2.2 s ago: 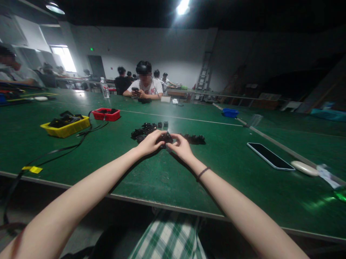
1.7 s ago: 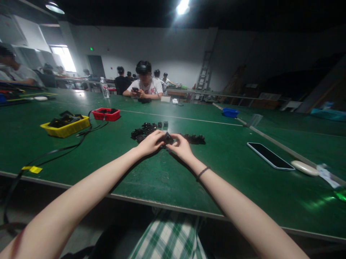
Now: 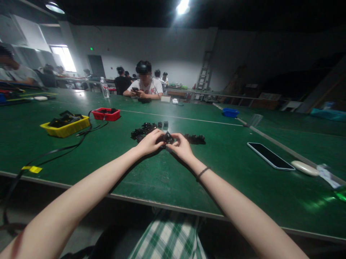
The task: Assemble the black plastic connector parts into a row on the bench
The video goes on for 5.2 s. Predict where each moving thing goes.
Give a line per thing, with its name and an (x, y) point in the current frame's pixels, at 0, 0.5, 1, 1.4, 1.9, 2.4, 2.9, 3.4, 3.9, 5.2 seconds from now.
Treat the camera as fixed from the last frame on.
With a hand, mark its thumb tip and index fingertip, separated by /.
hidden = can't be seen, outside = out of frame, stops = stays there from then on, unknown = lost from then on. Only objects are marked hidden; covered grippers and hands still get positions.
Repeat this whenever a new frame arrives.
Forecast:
left hand: (164, 142)/(167, 138) (163, 142)/(167, 138) (163, 143)/(167, 138) (163, 143)/(167, 138) (164, 145)/(168, 139) (163, 143)/(167, 138) (165, 142)/(166, 130) (166, 141)/(168, 132) stops

